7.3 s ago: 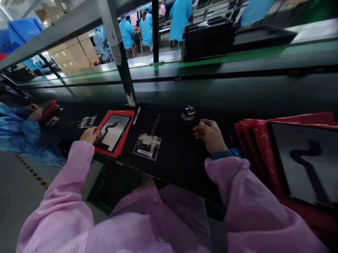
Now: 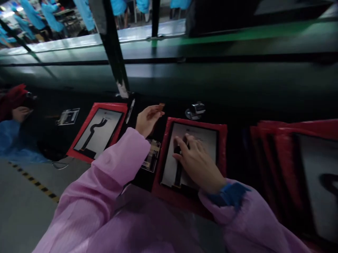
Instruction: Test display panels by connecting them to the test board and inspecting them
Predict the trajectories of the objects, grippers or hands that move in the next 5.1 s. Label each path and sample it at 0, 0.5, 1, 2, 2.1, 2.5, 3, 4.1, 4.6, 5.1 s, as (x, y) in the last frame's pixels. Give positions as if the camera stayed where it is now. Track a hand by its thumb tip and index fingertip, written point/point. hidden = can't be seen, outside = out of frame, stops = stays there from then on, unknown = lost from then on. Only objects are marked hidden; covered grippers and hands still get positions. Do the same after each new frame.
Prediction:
orange flex cable: (157, 110) (174, 100) (186, 112) (190, 129) (190, 129) (191, 129) (191, 129) (194, 126) (177, 120) (177, 120)
left hand: (240, 114)/(240, 111) (245, 109)/(243, 115) (250, 122)/(250, 126) (251, 141)/(246, 142) (250, 141)/(246, 143) (251, 141)/(245, 143) (252, 140)/(246, 143) (256, 141)/(252, 140) (233, 168)/(231, 155) (233, 166)/(234, 154)
right hand: (252, 152)/(254, 139) (257, 147)/(263, 127) (268, 135)/(257, 148) (256, 145)/(254, 150) (256, 145)/(254, 150) (255, 145)/(254, 149) (255, 145)/(254, 150) (255, 144)/(254, 149) (269, 131)/(265, 133) (271, 128)/(266, 131)

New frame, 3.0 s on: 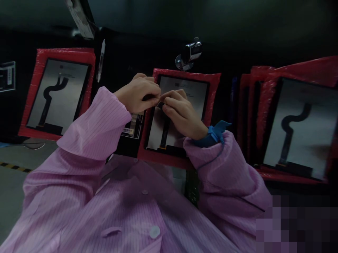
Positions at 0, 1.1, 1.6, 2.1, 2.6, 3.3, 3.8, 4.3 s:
display panel with black ribbon cable: (177, 116) (177, 116) (177, 116) (177, 116) (127, 102) (88, 64) hidden hidden
red bubble sleeve: (178, 119) (178, 119) (178, 119) (178, 119) (130, 109) (132, 69) (85, 80) (177, 179)
orange flex cable: (152, 97) (154, 92) (116, 83) (116, 83) (116, 83) (116, 83) hidden hidden
left hand: (234, 103)/(227, 108) (239, 103)/(234, 103) (215, 137)/(212, 125) (215, 136)/(216, 123) (212, 139)/(215, 126) (228, 128)/(226, 122) (231, 106)/(228, 77) (233, 124)/(227, 83)
right hand: (238, 108)/(237, 115) (238, 107)/(237, 114) (254, 88)/(248, 92) (257, 84)/(250, 89) (272, 143)/(267, 136) (280, 175)/(288, 134) (237, 160)/(250, 115) (265, 124)/(271, 108)

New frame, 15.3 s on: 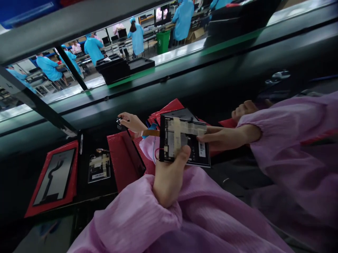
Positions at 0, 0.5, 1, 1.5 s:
display panel with black ribbon cable: (135, 155) (134, 163) (125, 164) (119, 143)
left hand: (270, 144)/(265, 145) (198, 149)/(202, 147) (191, 147)/(199, 147) (169, 136)/(184, 131)
right hand: (201, 120)/(202, 119) (198, 123)/(196, 121) (198, 121)/(199, 129) unknown

